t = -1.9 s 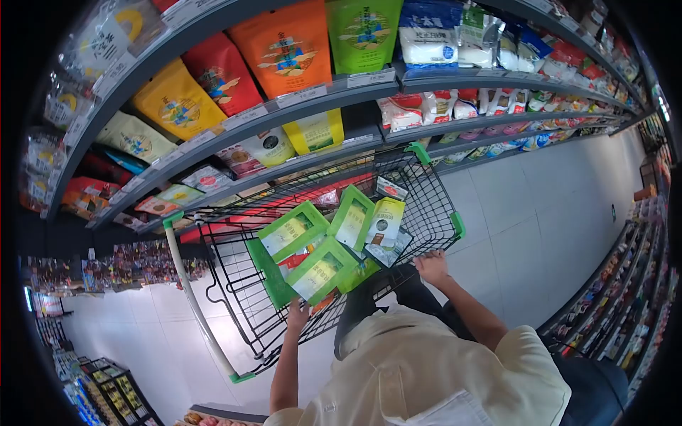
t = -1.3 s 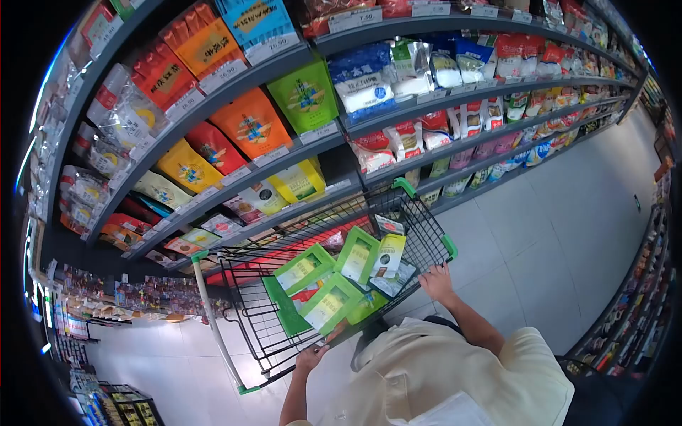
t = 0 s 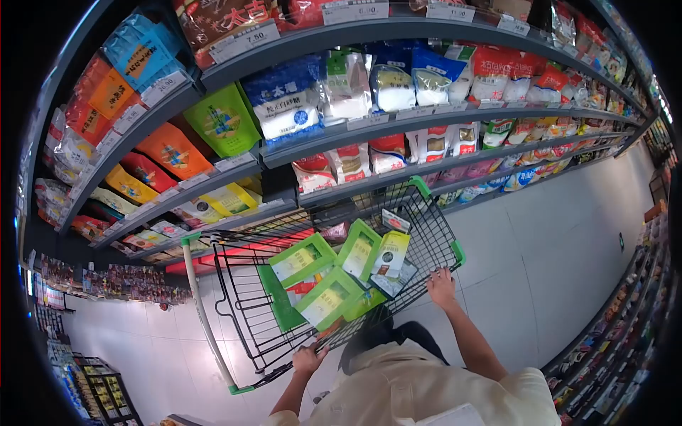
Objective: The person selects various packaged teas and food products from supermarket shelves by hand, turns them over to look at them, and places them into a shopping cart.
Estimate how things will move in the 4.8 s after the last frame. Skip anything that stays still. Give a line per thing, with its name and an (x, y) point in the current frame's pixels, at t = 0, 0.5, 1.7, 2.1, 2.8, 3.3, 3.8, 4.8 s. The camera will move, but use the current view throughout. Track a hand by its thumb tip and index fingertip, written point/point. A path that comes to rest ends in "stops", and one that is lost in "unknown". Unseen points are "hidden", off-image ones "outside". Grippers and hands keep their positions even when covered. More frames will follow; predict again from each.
black wire shopping cart with green trim: (328, 279) (346, 275) (388, 264) stops
blue bag of white sugar: (435, 78) (435, 78) (435, 78) (432, 77) (468, 72) (417, 183) (411, 188) (412, 186)
left hand: (329, 349)/(317, 346) (342, 343)/(331, 344) (367, 331)/(364, 333) (357, 330)/(354, 329) (364, 306)/(362, 304) (410, 221)/(398, 208) (411, 225)/(397, 210) (415, 224)/(398, 210)
right hand: (429, 282)/(432, 273) (444, 277)/(446, 268) (459, 154)/(457, 151) (437, 92)/(444, 89) (468, 95)/(473, 100) (436, 191)/(429, 188) (437, 178)/(423, 181) (440, 194)/(428, 198)

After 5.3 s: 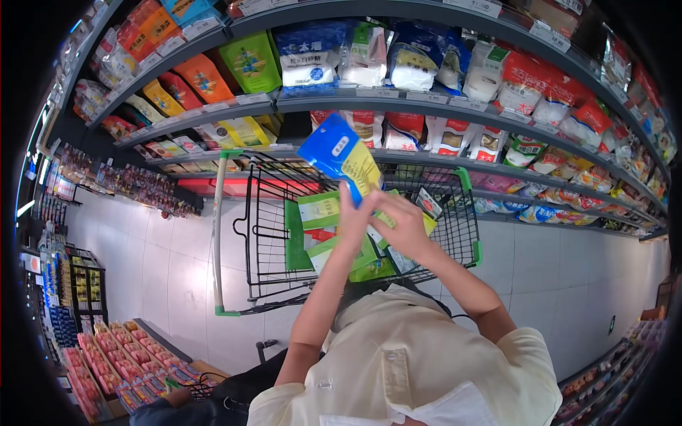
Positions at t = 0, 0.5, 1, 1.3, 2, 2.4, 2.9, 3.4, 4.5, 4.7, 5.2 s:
blue bag of white sugar: (343, 160) (362, 166) (373, 161) (399, 176) (398, 177) (386, 183) (367, 235) (371, 249) (386, 255) stops
blue bag of white sugar: (453, 66) (453, 66) (453, 66) (453, 66) (453, 66) (453, 66) (453, 66) (453, 66) (468, 64) (487, 70) (414, 163)
left hand: (372, 194)/(359, 173) (358, 194)/(357, 177) (367, 197)/(359, 173) (379, 213)/(372, 185) (378, 211)/(371, 186) (367, 209)/(363, 191) (365, 243)/(368, 238) (367, 249)/(372, 247) (337, 259)/(341, 254) (342, 251)/(346, 245) (399, 196)/(396, 176)
right hand: (376, 212)/(376, 194) (397, 191)/(393, 177) (405, 185)/(402, 175) (421, 161)/(415, 156) (418, 160)/(413, 154) (407, 188)/(401, 186) (373, 261)/(370, 254) (386, 279)/(386, 271) (476, 50)/(479, 53) (499, 51)/(499, 65) (444, 140)/(432, 139)

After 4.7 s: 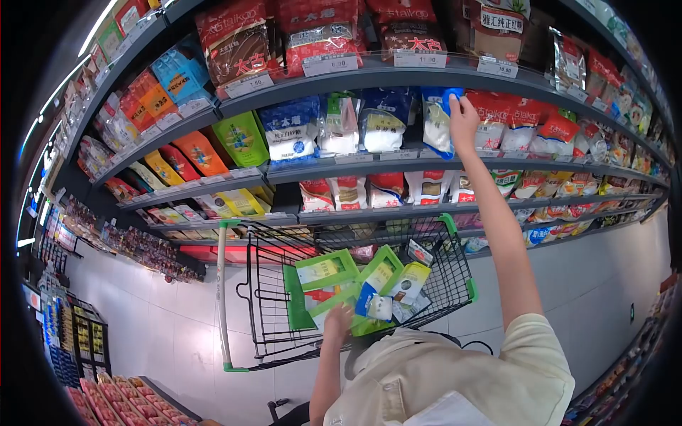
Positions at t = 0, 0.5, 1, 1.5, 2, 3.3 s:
blue bag of white sugar: (440, 121) (385, 220) (365, 221) (357, 217) (339, 225) (359, 246)
left hand: (339, 307)/(342, 302) (378, 251)/(375, 234) (361, 247)/(360, 237) (378, 253)/(353, 233) (346, 252)/(343, 235) (343, 250)/(353, 248)
right hand: (451, 98)/(454, 111) (409, 195)/(400, 196) (385, 242)/(381, 231) (376, 248)/(379, 234) (384, 243)/(379, 232) (385, 252)/(375, 247)

